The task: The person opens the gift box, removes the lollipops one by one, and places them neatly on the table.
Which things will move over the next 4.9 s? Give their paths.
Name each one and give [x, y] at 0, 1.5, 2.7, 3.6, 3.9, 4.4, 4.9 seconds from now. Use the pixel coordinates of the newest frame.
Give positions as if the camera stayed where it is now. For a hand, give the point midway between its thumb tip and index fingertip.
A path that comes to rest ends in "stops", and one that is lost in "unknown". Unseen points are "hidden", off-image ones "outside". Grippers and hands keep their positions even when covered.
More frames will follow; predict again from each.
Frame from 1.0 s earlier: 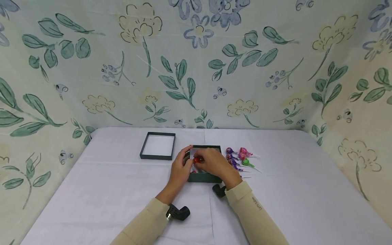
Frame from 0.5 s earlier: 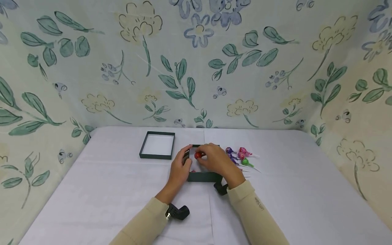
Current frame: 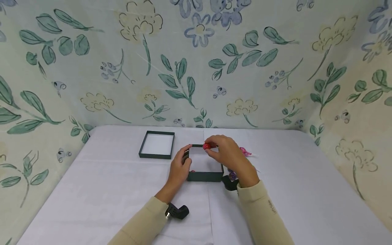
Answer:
red lollipop: [206, 146] [241, 155] [247, 166] [245, 166] [245, 166] hidden hidden
right hand: [208, 148] [244, 160] [249, 169] [249, 169] [249, 168] [243, 163] [231, 162]

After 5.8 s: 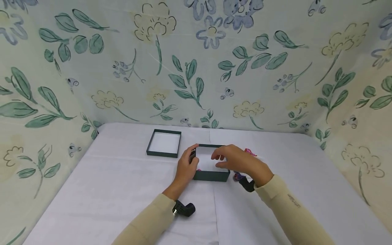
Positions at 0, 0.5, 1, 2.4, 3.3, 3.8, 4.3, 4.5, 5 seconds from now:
red lollipop: hidden hidden hidden hidden [200, 168] [202, 166] [207, 154] [212, 153] [232, 158]
right hand: [217, 165] [213, 167] [209, 169] [202, 170] [201, 169] [204, 167] [209, 158] [214, 157] [234, 161]

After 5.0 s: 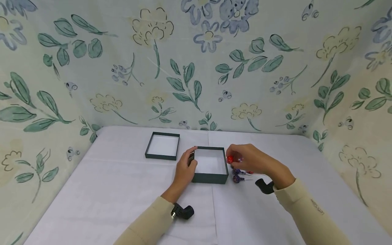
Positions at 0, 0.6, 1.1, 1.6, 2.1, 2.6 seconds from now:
red lollipop: [230, 160] [245, 167] [251, 173] [252, 175] stops
right hand: [233, 163] [248, 171] [254, 176] [253, 178] [254, 177] [251, 171]

